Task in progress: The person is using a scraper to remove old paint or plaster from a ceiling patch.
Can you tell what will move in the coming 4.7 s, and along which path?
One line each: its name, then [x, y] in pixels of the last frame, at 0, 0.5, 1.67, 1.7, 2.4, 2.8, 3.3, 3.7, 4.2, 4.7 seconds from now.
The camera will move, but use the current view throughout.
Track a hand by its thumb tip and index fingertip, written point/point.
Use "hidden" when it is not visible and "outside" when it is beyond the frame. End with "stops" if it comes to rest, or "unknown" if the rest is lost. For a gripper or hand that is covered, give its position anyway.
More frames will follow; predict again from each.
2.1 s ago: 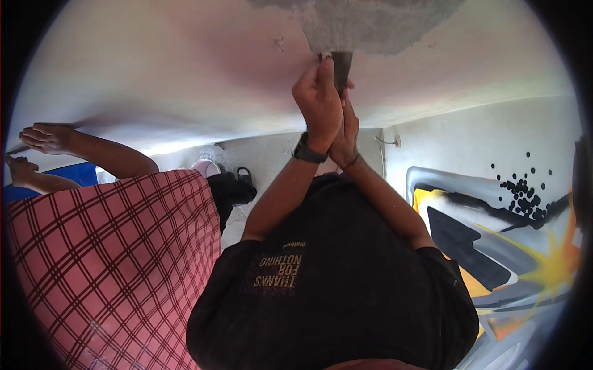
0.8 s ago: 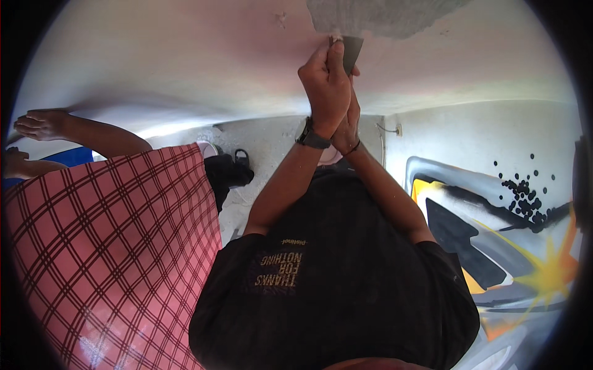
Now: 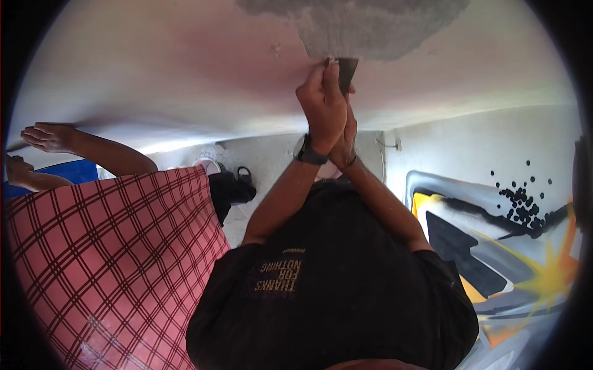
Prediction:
metal paint scraper: [345, 86] [345, 93] [354, 78] [354, 78] [368, 92] [379, 98] [373, 95] [369, 95] stops
left hand: [334, 62]/[344, 80] [334, 75]/[344, 92] [343, 56]/[354, 78] [344, 59]/[354, 81] [361, 72]/[369, 90] [372, 78]/[380, 93] [365, 73]/[375, 89] [361, 73]/[370, 91] [363, 74]/[374, 92] [358, 76]/[368, 93]
right hand: [333, 112]/[332, 92] [333, 116]/[331, 96] [343, 104]/[337, 85] [342, 104]/[336, 85] [362, 114]/[358, 97] [373, 118]/[366, 105] [367, 117]/[361, 103] [363, 114]/[357, 100] [369, 117]/[361, 103] [364, 118]/[355, 106]

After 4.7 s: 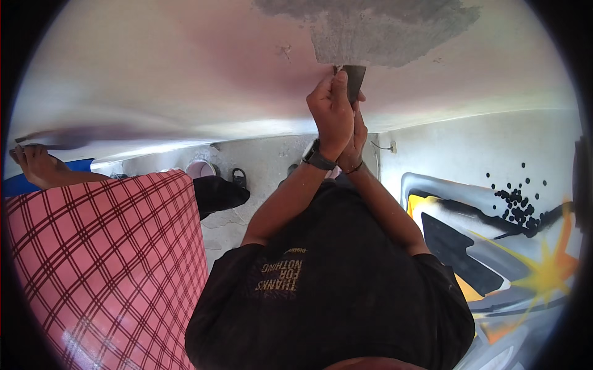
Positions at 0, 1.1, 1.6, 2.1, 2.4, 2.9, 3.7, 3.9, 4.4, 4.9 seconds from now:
metal paint scraper: [353, 94] [374, 108] [386, 110] [389, 114] [374, 130] [386, 126] [382, 101] [384, 107] [401, 123] [377, 83]
left hand: [341, 73]/[353, 91] [369, 89]/[376, 105] [383, 100]/[389, 110] [390, 100]/[389, 96] [366, 96]/[377, 107] [346, 109]/[348, 118] [377, 75]/[388, 92] [376, 77]/[389, 93] [352, 87]/[356, 92] [369, 74]/[381, 87]
right hand: [349, 116]/[340, 104] [371, 128]/[365, 111] [381, 124]/[373, 120] [385, 128]/[380, 126] [372, 147]/[367, 148] [384, 142]/[375, 141] [378, 118]/[372, 108] [382, 122]/[374, 114] [396, 136]/[384, 135] [377, 104]/[367, 100]

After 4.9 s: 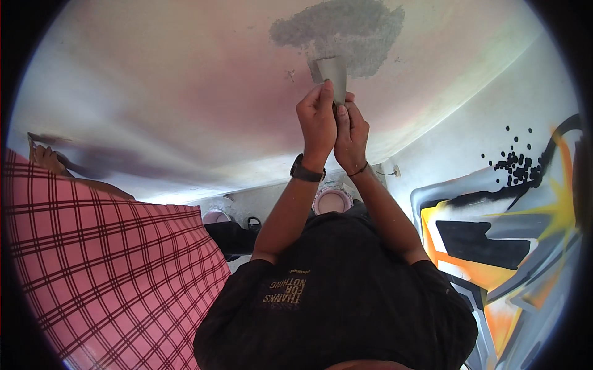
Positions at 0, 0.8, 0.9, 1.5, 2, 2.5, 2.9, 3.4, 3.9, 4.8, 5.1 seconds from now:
metal paint scraper: [337, 91] [341, 83] [345, 90] [345, 88] [334, 84] [328, 83] [321, 75] [324, 70] [347, 74] [342, 89] [342, 99]
left hand: [327, 83]/[341, 93] [330, 75]/[344, 91] [335, 75]/[348, 92] [334, 75]/[349, 91] [319, 71]/[338, 89] [312, 69]/[329, 86] [302, 65]/[322, 83] [306, 57]/[325, 75] [331, 61]/[351, 79] [329, 81]/[341, 99] [332, 88]/[342, 106]
right hand: [342, 107]/[335, 109] [347, 98]/[338, 96] [349, 102]/[340, 100] [348, 110]/[340, 116] [340, 108]/[332, 107] [334, 105]/[329, 100] [327, 100]/[323, 100] [334, 96]/[326, 100] [355, 98]/[346, 103] [343, 115]/[341, 102] [344, 121]/[339, 112]

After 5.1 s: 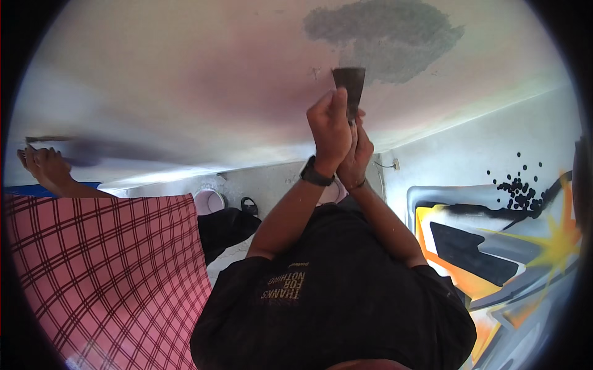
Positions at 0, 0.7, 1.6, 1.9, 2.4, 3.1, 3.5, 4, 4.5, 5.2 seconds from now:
metal paint scraper: [352, 102] [331, 101] [294, 94] [296, 96] [280, 100] [287, 101] [293, 102] [296, 104] [298, 100] [303, 101]
left hand: [342, 89]/[351, 111] [316, 86]/[329, 106] [274, 84]/[292, 102] [275, 85]/[293, 103] [259, 87]/[277, 105] [267, 91]/[285, 109] [272, 91]/[291, 110] [278, 92]/[294, 111] [278, 88]/[296, 106] [280, 87]/[302, 108]
right hand: [352, 127]/[347, 115] [333, 126]/[326, 115] [299, 124]/[297, 114] [299, 125]/[295, 118] [288, 124]/[283, 124] [297, 125]/[291, 122] [301, 126]/[297, 118] [304, 128]/[300, 120] [305, 125]/[302, 116] [312, 126]/[305, 121]

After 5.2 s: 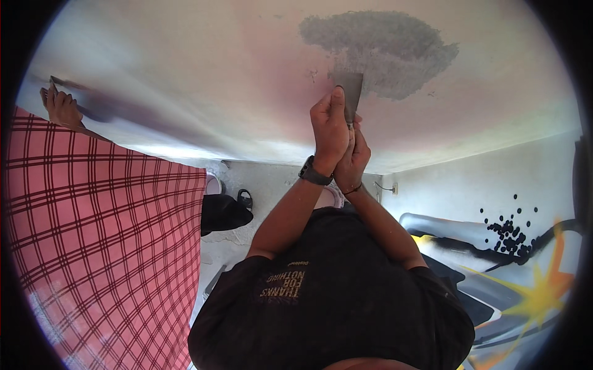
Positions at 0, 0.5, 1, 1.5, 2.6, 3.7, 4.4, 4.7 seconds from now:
metal paint scraper: [350, 105] [358, 107] [365, 105] [368, 108] [374, 109] [345, 97] [359, 100] [373, 104]
left hand: [337, 87]/[348, 111] [344, 82]/[350, 112] [351, 84]/[358, 114] [355, 85]/[362, 115] [365, 86]/[369, 116] [331, 71]/[341, 104] [345, 74]/[352, 107] [361, 79]/[367, 112]
right hand: [351, 129]/[344, 122] [357, 132]/[352, 119] [364, 133]/[363, 117] [366, 134]/[363, 121] [370, 135]/[366, 121] [345, 125]/[343, 112] [356, 130]/[354, 113] [368, 132]/[364, 119]

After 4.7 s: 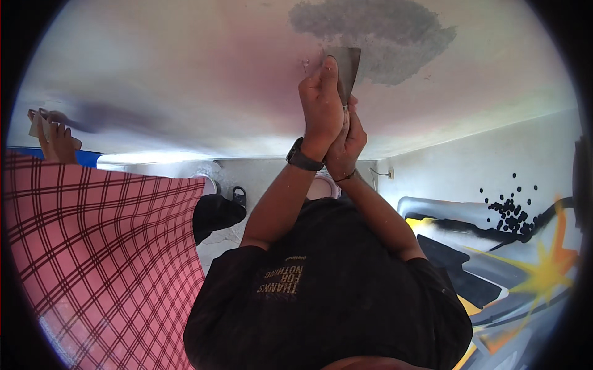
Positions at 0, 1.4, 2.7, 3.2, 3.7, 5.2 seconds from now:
metal paint scraper: [346, 86] [331, 91] [313, 84] [296, 82] [301, 84] [308, 81]
left hand: [326, 61]/[338, 95] [310, 62]/[323, 97] [289, 57]/[306, 91] [269, 54]/[290, 88] [273, 59]/[291, 93] [280, 55]/[299, 88]
right hand: [345, 117]/[340, 104] [331, 121]/[324, 110] [315, 119]/[311, 106] [299, 117]/[298, 103] [301, 119]/[300, 105] [311, 114]/[311, 96]

